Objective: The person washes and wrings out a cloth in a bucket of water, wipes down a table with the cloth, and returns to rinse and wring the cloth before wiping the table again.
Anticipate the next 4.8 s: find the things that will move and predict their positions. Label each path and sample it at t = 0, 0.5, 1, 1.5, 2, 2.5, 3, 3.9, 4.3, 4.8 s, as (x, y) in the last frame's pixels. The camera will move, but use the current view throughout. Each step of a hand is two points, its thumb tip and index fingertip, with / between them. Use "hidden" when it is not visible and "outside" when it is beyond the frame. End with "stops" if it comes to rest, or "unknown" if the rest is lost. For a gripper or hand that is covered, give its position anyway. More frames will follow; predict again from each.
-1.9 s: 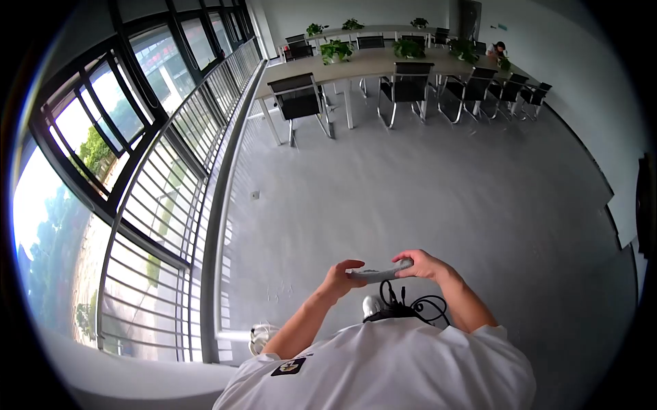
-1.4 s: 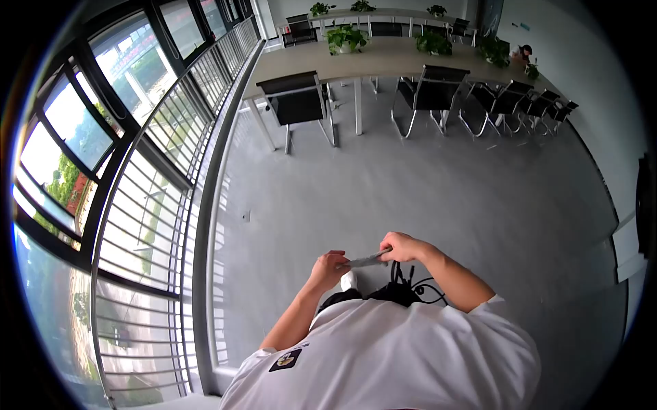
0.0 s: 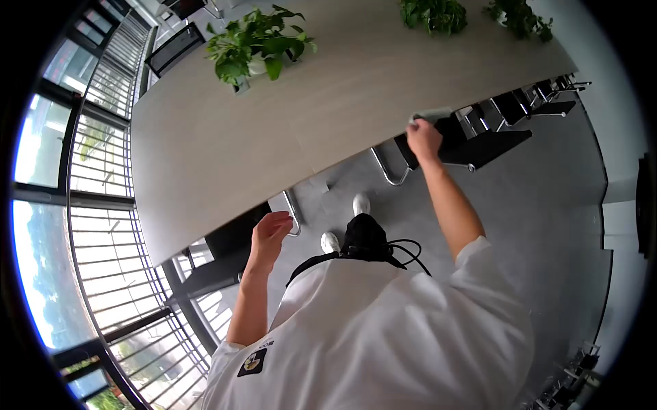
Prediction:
grey-green cloth: (431, 117) (371, 111) (435, 98) (308, 95) (450, 71) (344, 29) (339, 47) (292, 62) (276, 68) (236, 90)
left hand: (290, 223)/(289, 215) (324, 124)/(323, 122) (347, 86)/(347, 84) (323, 79)/(322, 79) (342, 79)/(343, 76) (338, 88)/(337, 84) (339, 78)/(339, 75) (310, 108)/(309, 105) (305, 117)/(304, 112) (281, 151)/(279, 147)
right hand: (411, 123)/(414, 126) (354, 120)/(362, 104) (433, 84)/(445, 86) (301, 102)/(295, 92) (448, 66)/(456, 66) (339, 29)/(339, 28) (339, 47)/(335, 43) (285, 52)/(279, 49) (276, 75)/(269, 69) (229, 91)/(230, 90)

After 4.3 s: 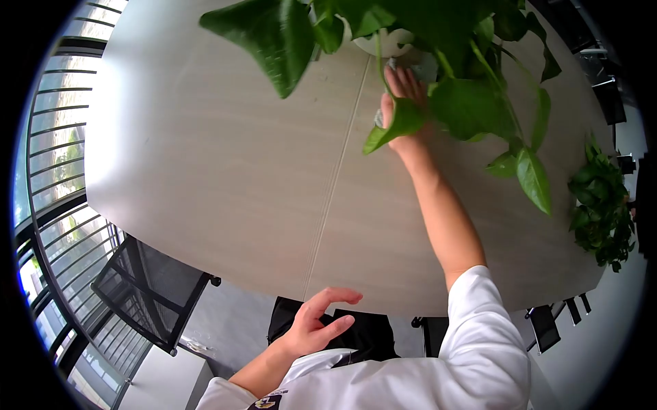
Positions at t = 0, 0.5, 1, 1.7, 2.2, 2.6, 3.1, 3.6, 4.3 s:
grey-green cloth: (402, 87) (291, 54) (395, 117) (133, 176) (399, 222) (137, 225) (342, 239) (172, 227) (101, 191)
left hand: (348, 318)/(355, 299) (275, 327)/(278, 309) (248, 335)/(250, 315) (210, 348)/(207, 329) (194, 355)/(193, 339) (174, 366)/(166, 349) outside (130, 397)/(122, 387) (41, 302)/(40, 289)
right hand: (389, 98)/(389, 72) (274, 46)/(281, 40) (392, 119)/(401, 95) (134, 195)/(127, 179) (386, 214)/(409, 195) (143, 238)/(131, 225) (331, 239)/(342, 221) (167, 234)/(170, 219) (95, 190)/(97, 180)

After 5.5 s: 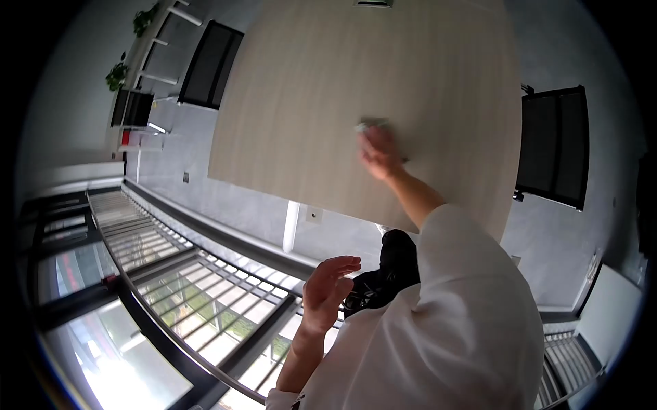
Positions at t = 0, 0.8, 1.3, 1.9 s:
grey-green cloth: (374, 133) (462, 178) (353, 18) (381, 1)
left hand: (349, 282)/(350, 261) (250, 167)/(259, 160) (260, 146)/(269, 136) (276, 132)/(286, 121)
right hand: (368, 154)/(370, 136) (456, 154)/(474, 171) (332, 9)/(352, 3) outside

